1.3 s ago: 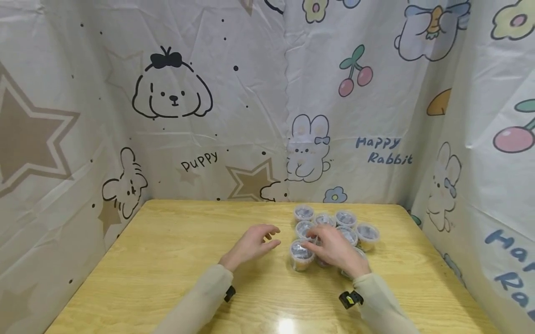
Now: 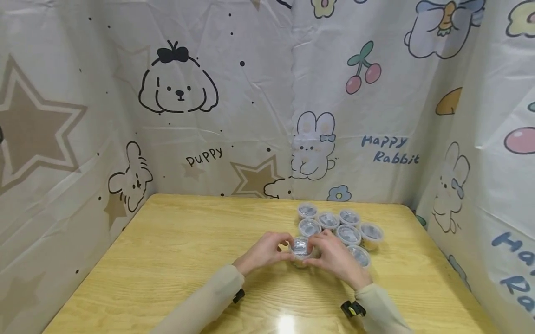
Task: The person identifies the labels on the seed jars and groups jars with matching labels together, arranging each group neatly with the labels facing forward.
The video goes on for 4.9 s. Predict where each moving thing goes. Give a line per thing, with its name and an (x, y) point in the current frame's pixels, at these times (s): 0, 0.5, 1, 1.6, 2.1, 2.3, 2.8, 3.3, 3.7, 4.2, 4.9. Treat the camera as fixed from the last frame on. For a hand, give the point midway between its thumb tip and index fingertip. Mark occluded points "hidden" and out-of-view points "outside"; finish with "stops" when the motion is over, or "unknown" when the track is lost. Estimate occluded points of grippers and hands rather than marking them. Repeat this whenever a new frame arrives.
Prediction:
clear seed jar with yellow label: (301, 250) (292, 251) (284, 249) (277, 245) (274, 239) (274, 235) (277, 228) (279, 225) stops
left hand: (294, 251) (287, 254) (278, 252) (272, 247) (270, 242) (269, 236) (274, 224) (274, 220) stops
right hand: (305, 257) (297, 257) (289, 254) (281, 249) (279, 242) (279, 237) (283, 225) (283, 219) (284, 218) stops

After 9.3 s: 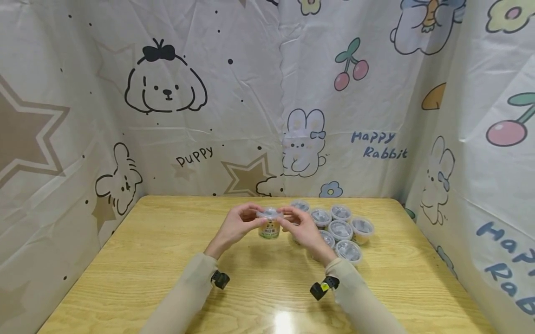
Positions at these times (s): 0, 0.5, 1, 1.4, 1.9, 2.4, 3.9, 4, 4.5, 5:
clear seed jar with yellow label: (269, 224) (270, 223) (269, 224) (266, 224) (255, 220) (241, 217) (217, 208) stops
left hand: (266, 215) (265, 215) (266, 216) (263, 215) (253, 213) (238, 212) (215, 209) stops
right hand: (276, 214) (276, 214) (276, 216) (272, 215) (260, 212) (247, 210) (226, 208) stops

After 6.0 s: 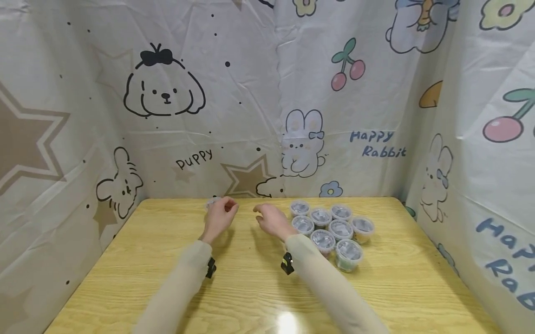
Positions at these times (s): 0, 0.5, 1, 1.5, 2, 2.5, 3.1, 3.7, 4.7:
clear seed jar with green label: (302, 228) (302, 228) (302, 228) (302, 230) (302, 229) (299, 230) (284, 223) (274, 220) (270, 221)
left hand: (238, 204) (261, 208) (275, 218) (292, 225) (297, 230) (295, 234) (281, 226) (272, 216) (268, 215)
right hand: (255, 213) (272, 216) (287, 215) (304, 219) (305, 223) (302, 227) (289, 223) (281, 214) (275, 214)

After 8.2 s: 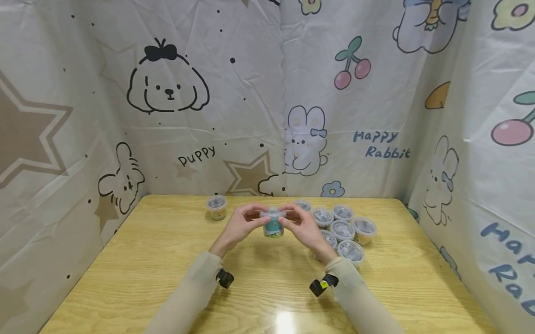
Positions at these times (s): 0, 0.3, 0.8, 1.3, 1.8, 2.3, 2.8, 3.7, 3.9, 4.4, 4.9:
clear seed jar with green label: (273, 222) (273, 220) (273, 220) (271, 219) (272, 221) (270, 221) (270, 223) (267, 221) (266, 222) (256, 223) (242, 224)
left hand: (269, 213) (269, 212) (268, 211) (270, 211) (268, 212) (269, 212) (267, 214) (262, 212) (262, 214) (253, 215) (237, 222)
right hand: (278, 212) (277, 211) (278, 211) (275, 211) (278, 214) (275, 213) (275, 215) (270, 213) (270, 214) (262, 216) (249, 221)

